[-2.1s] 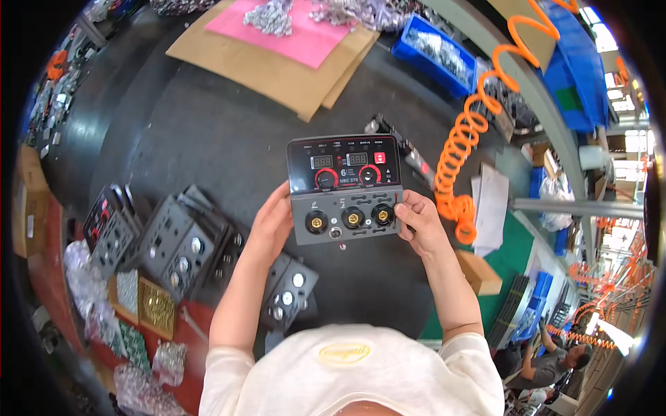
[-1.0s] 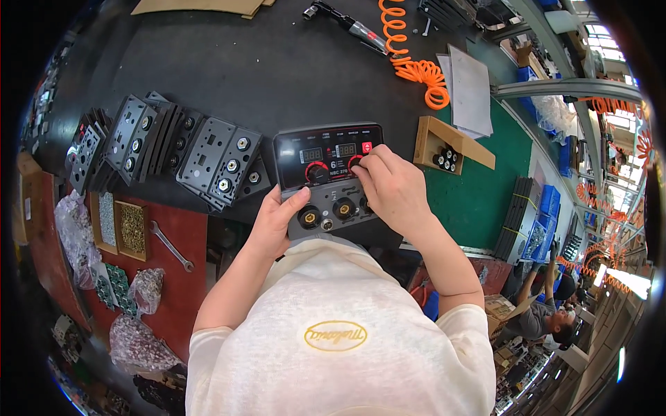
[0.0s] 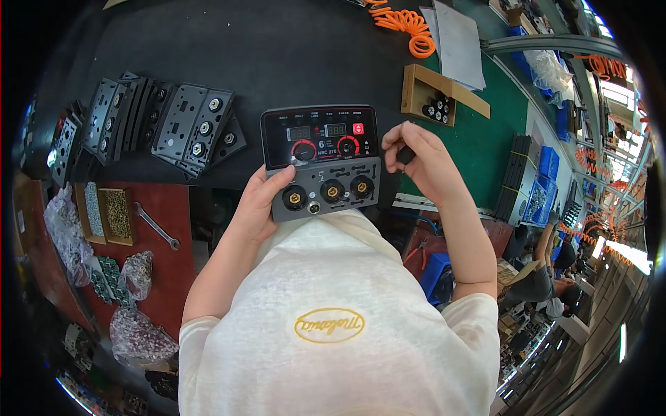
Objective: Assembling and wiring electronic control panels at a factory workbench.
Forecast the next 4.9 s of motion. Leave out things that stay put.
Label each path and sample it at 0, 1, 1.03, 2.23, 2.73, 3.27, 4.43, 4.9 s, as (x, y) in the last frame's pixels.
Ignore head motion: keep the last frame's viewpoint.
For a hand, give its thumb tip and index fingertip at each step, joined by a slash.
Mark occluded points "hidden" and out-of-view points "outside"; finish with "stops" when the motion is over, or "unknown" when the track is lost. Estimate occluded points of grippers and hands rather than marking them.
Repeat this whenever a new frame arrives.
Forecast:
control panel with black knobs and green circuit board: (321, 163) (336, 192) (336, 192) (333, 206) (339, 206) (332, 208) (331, 200) (330, 200)
black control knob: (405, 155) (362, 183) (363, 182) (362, 195) (369, 196) hidden (358, 188) (357, 190)
left hand: (291, 166)/(298, 160) (323, 206)/(318, 180) (323, 205)/(318, 181) (325, 221)/(320, 195) (327, 220)/(323, 192) (327, 229)/(322, 202) (311, 212)/(308, 190) (314, 212)/(311, 189)
right hand: (396, 139)/(388, 139) (386, 196)/(379, 180) (385, 196)/(379, 180) (378, 208)/(363, 198) (364, 151)/(361, 135) (342, 150)/(339, 143) (373, 176)/(369, 173) (355, 201)/(361, 183)

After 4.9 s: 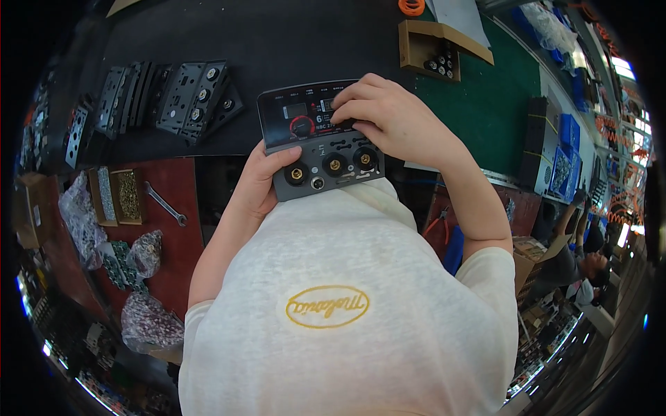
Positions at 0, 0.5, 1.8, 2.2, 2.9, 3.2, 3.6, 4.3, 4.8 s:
control panel with black knobs and green circuit board: (321, 139) (325, 138) (310, 64) (335, 38) (333, 19) (322, 49) (324, 67) (300, 74) (299, 85)
black control knob: (344, 120) (345, 119) (294, 38) (321, 14) hidden hidden hidden hidden hidden
silver open-ended wrench: (165, 204) (165, 204) (165, 204) (165, 204) (163, 201) (168, 197) (173, 195) (153, 198) outside
left hand: (300, 149)/(302, 132) (302, 150)/(302, 133) (204, 155)/(220, 139) (201, 173)/(214, 159) (189, 216)/(186, 213) (189, 210)/(177, 212) (192, 209)/(187, 212) (174, 231)/(172, 216) (128, 213)/(144, 186)
right hand: (343, 131)/(348, 113) (350, 127)/(351, 112) (327, 47)/(322, 41) (352, 32)/(352, 17) (329, 30)/(323, 6) (315, 76)/(305, 53) (318, 109)/(310, 87) (264, 133)/(252, 114) (211, 7)/(212, 7)

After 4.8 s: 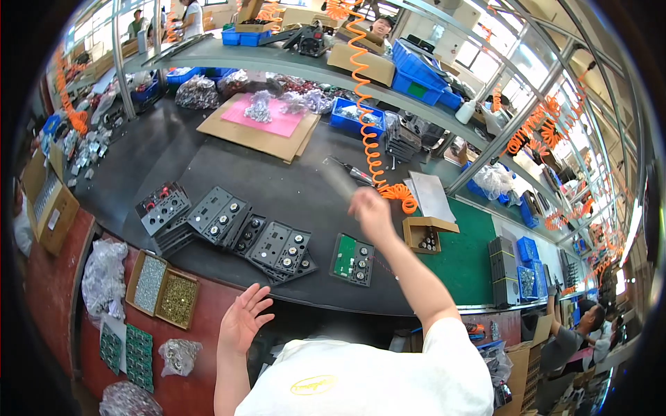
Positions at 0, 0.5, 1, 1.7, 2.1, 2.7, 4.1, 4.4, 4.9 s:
control panel with black knobs and green circuit board: (352, 260) (352, 260) (352, 260) (352, 260) (352, 260) (352, 260) (353, 261) (345, 267) (269, 348)
silver open-ended wrench: (341, 184) (419, 92) (419, 89) (330, 271) (324, 308) (282, 330) (224, 317) (220, 322) (220, 322)
left hand: (239, 298)/(258, 287) (248, 301)/(260, 292) (249, 302)/(260, 294) (255, 319)/(265, 310) (234, 356)/(238, 351) (195, 360)/(186, 358) (271, 331)/(267, 325) (284, 330)/(280, 325) (253, 353)/(264, 342)
right hand: (354, 200)/(352, 200) (417, 115)/(408, 117) (418, 113)/(409, 115) (336, 280)/(322, 283) (331, 319)/(324, 322) (297, 343)/(298, 340) (371, 275)/(376, 273) (367, 275)/(370, 267) (296, 333)/(286, 327)

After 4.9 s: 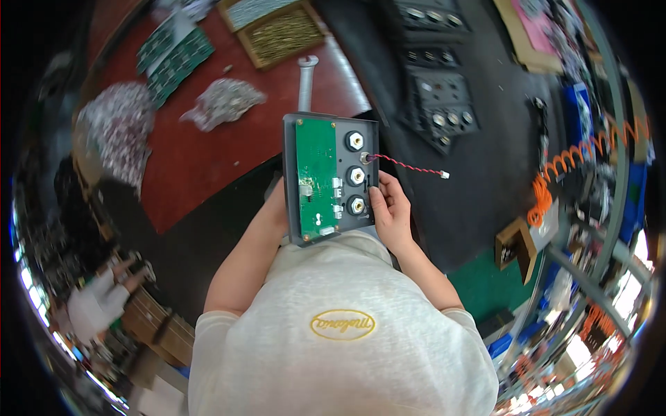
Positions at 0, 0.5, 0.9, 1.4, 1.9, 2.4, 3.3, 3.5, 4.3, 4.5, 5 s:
control panel with black knobs and green circuit board: (331, 177) (215, 166) (190, 170) (177, 173) (167, 176) (184, 161) (178, 165) (180, 166) (181, 162) (182, 154) (189, 145)
black control knob: hidden (230, 166) (203, 164) (182, 161) (164, 161) (186, 146) (184, 152) (186, 153) (186, 148) (185, 138) (191, 132)
round metal connector with red wire: (227, 69) (227, 69) (227, 69) (227, 69) (239, 66) (175, 98) (159, 174) (164, 179) (281, 165) (399, 157) (444, 146)
left hand: (308, 163)/(332, 162) (196, 194)/(181, 168) (175, 196)/(170, 170) (171, 207)/(175, 195) (175, 210)/(174, 201) (190, 188)/(189, 180) (179, 196)/(179, 185) (179, 196)/(180, 185) (176, 188)/(179, 176) (176, 177)/(181, 168) (185, 170)/(191, 165)
right hand: (371, 190)/(369, 173) (216, 191)/(207, 202) (199, 178)/(186, 196) (197, 197)/(198, 203) (248, 69)/(248, 58) (201, 96)/(200, 80) (182, 177)/(174, 158) (185, 180)/(175, 165) (295, 167)/(296, 150) (406, 153)/(410, 142) (451, 130)/(445, 139)

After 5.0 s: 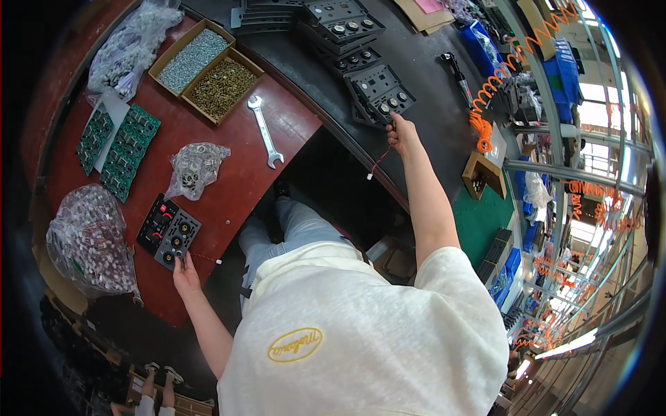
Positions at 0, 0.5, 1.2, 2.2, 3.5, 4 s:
control panel without knobs: (380, 93) (379, 106) (209, 219) (193, 236) (204, 235) (205, 236)
round metal connector with red wire: (393, 127) (382, 179) (264, 254) (166, 360) (187, 323) (196, 309)
left hand: (174, 257)/(175, 250) (185, 266)/(183, 262) (197, 276)/(195, 248) (218, 261)/(204, 240) (230, 259)/(215, 238) (231, 259)/(216, 241)
right hand: (391, 112)/(389, 121) (386, 135)/(387, 147) (268, 217)/(260, 210) (237, 284)/(216, 290) (233, 270)/(213, 273) (229, 271)/(214, 267)

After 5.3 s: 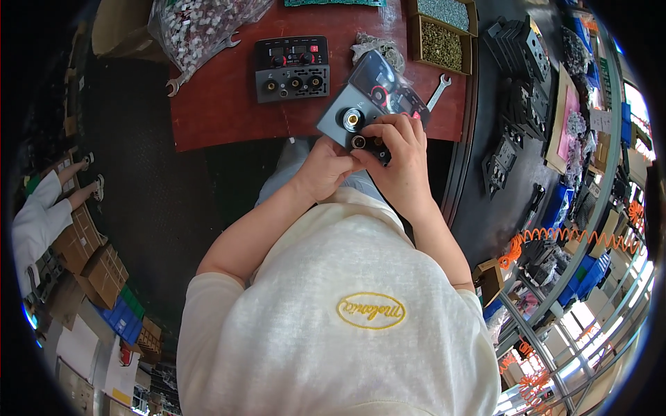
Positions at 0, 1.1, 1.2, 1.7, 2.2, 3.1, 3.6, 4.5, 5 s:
control panel without knobs: (373, 107) (375, 102) (375, 102) (376, 99) (377, 101) (384, 102) (370, 116) (355, 123) (383, 149)
round metal connector with red wire: (358, 141) (356, 139) (355, 136) (359, 136) (360, 139) (359, 130) (355, 144) (352, 153) (377, 157)
left hand: (358, 161)/(369, 128) (362, 155)/(369, 124) (362, 155)/(368, 123) (362, 157)/(368, 120) (363, 157)/(373, 127) (356, 134)/(367, 115) (351, 135)/(359, 124) (342, 150)/(350, 134) (367, 170)/(373, 166)
right hand: (363, 153)/(372, 133) (364, 150)/(367, 135) (362, 148)/(365, 135) (365, 150)/(368, 132) (358, 148)/(372, 138) (373, 164)/(369, 137) (367, 168)/(361, 142) (375, 170)/(358, 151) (408, 157)/(385, 137)

